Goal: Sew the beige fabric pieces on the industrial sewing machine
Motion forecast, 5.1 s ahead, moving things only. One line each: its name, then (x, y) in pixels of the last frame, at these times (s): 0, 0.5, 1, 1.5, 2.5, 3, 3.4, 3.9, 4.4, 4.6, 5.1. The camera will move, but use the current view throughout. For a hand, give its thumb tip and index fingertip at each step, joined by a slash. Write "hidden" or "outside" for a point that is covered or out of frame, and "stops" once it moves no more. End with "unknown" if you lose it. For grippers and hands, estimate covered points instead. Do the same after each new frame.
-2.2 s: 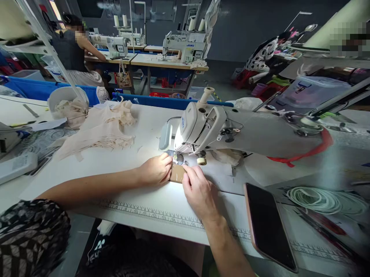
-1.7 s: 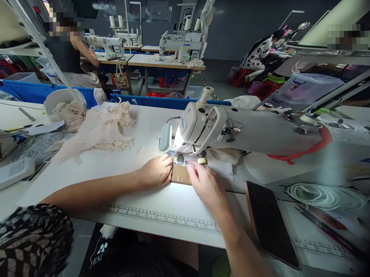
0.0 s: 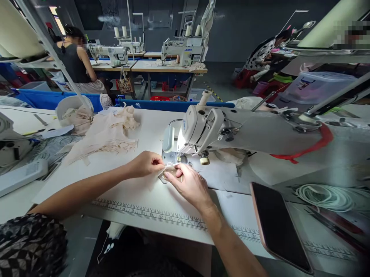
sheer beige fabric piece: (156, 172) (157, 174) (131, 166) (116, 172) (114, 166) stops
sheer beige fabric piece: hidden hidden hidden hidden (121, 143) (117, 156) (130, 164) (153, 178) (152, 180) (153, 180) (157, 181)
white mesh fabric strip: (169, 168) (172, 167) (172, 176) (170, 173) (167, 173) (168, 173) (169, 171) (175, 168) (176, 168) stops
left hand: (163, 166)/(159, 171) (164, 172)/(167, 170) (149, 154)/(146, 157) (129, 157)/(127, 158) (127, 140)/(128, 144) (122, 141)/(123, 142) (141, 155)/(140, 159) (169, 166)/(170, 168) (170, 166)/(168, 168) (171, 166)/(170, 169) (173, 168)/(171, 171)
right hand: (168, 172)/(175, 175) (172, 172)/(177, 178) (179, 170)/(177, 167) (192, 169)/(187, 169) (181, 179)/(171, 173) (183, 180)/(171, 173) (180, 182)/(170, 174) (180, 182)/(170, 173) (189, 176)/(179, 171) (186, 175)/(177, 168) (183, 177)/(176, 171)

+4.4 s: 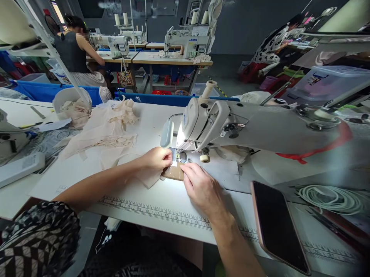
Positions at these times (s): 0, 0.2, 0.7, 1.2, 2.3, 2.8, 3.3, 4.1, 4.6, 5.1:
sheer beige fabric piece: (110, 158) (110, 158) (110, 158) (110, 158) (110, 158) (110, 158) (110, 158) (25, 222) hidden hidden
sheer beige fabric piece: (150, 175) (150, 176) (155, 177) (152, 181) (153, 177) (153, 174) (148, 162) (77, 238) hidden hidden
white mesh fabric strip: (175, 164) (175, 164) (177, 163) (176, 162) (183, 160) (183, 160) (162, 167) (150, 243) hidden hidden
left hand: (169, 162)/(167, 164) (170, 162)/(168, 165) (171, 164)/(170, 167) (171, 174)/(169, 171) (175, 170)/(171, 168) (173, 166)/(171, 166) (156, 146)/(155, 146) (87, 232)/(78, 237) unknown
right hand: (188, 172)/(178, 167) (185, 172)/(176, 164) (182, 173)/(174, 167) (188, 170)/(178, 161) (192, 151)/(194, 166) (193, 152)/(195, 169) (170, 173)/(167, 165) (152, 236)/(148, 238) unknown

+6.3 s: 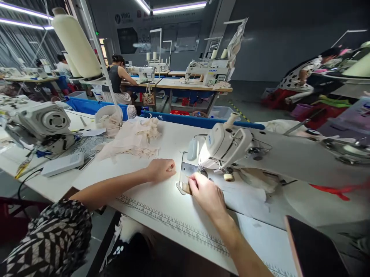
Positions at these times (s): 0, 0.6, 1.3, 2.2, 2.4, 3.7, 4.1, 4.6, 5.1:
white mesh fabric strip: (184, 178) (192, 184) (194, 187) (195, 184) (194, 184) (201, 180) (204, 181) (205, 180) (195, 178)
sheer beige fabric piece: hidden (141, 147) (158, 188) (158, 189) (158, 190) (161, 194) (162, 193) (163, 191) hidden
left hand: (173, 170)/(171, 171) (150, 147)/(149, 147) (194, 182)/(189, 183) (189, 180)/(188, 182) (189, 180)/(187, 182) (193, 185)/(194, 182) stops
right hand: (192, 180)/(191, 185) (202, 183)/(196, 182) (195, 193)/(193, 192) (202, 194)/(193, 188) (199, 193)/(192, 185) (212, 189)/(204, 182) (214, 183)/(208, 183) (216, 175)/(215, 188) (216, 179)/(212, 184)

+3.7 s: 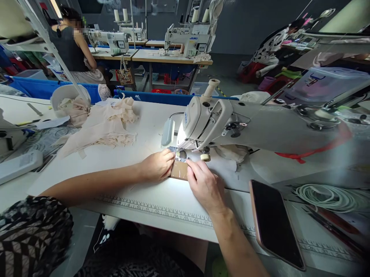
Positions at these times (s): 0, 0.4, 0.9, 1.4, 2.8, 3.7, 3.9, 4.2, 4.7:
white mesh fabric strip: (180, 160) (183, 160) (184, 159) (175, 158) (168, 170) (169, 169) (168, 169) (164, 166) (173, 164)
sheer beige fabric piece: (139, 183) (139, 182) (140, 180) hidden (112, 172) (112, 156) stops
sheer beige fabric piece: hidden hidden hidden hidden hidden (117, 158) (124, 163) (138, 169) (148, 173)
right hand: (190, 167)/(183, 161) (192, 161)/(188, 161) (194, 154)/(193, 165) (194, 157)/(191, 161) (176, 165)/(175, 170) (192, 172)/(178, 170) (186, 178)/(171, 172) (179, 178)/(167, 168) (188, 175)/(174, 169)

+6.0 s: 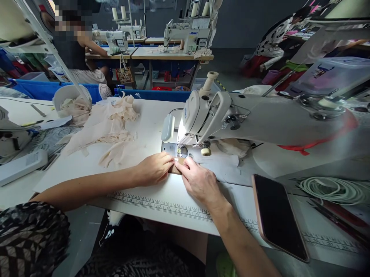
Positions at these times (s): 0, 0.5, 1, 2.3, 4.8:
red-handled thread snips: (339, 212) (339, 212) (339, 212) (339, 212) (247, 200)
white mesh fabric strip: (176, 160) (181, 156) (182, 156) (177, 155) (134, 197)
sheer beige fabric piece: (151, 174) (154, 172) (154, 171) (151, 166) (151, 164)
left hand: (167, 168)/(172, 167) (173, 166)/(171, 165) (175, 165)/(171, 163) (169, 147)/(171, 149) (142, 149)/(141, 150)
right hand: (183, 169)/(174, 164) (197, 163)/(185, 156) (195, 161)/(186, 156) (196, 155)/(193, 158) (232, 195)/(237, 182)

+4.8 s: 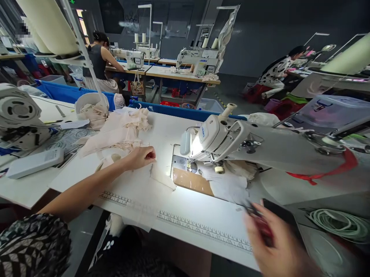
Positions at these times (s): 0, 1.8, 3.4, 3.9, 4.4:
red-handled thread snips: (260, 223) (274, 246) hidden hidden (349, 251)
white mesh fabric strip: (142, 206) (143, 208) (151, 240) (153, 233) hidden
sheer beige fabric piece: (110, 158) (110, 158) (69, 249) hidden hidden
sheer beige fabric piece: (161, 175) (162, 179) (103, 227) hidden hidden
left hand: (154, 159)/(152, 159) (157, 161)/(154, 164) (99, 230)/(89, 233) unknown
right hand: (243, 218)/(247, 205) (226, 225)/(223, 212) (170, 233)/(167, 234) (161, 221)/(158, 220) (183, 249)/(173, 246)

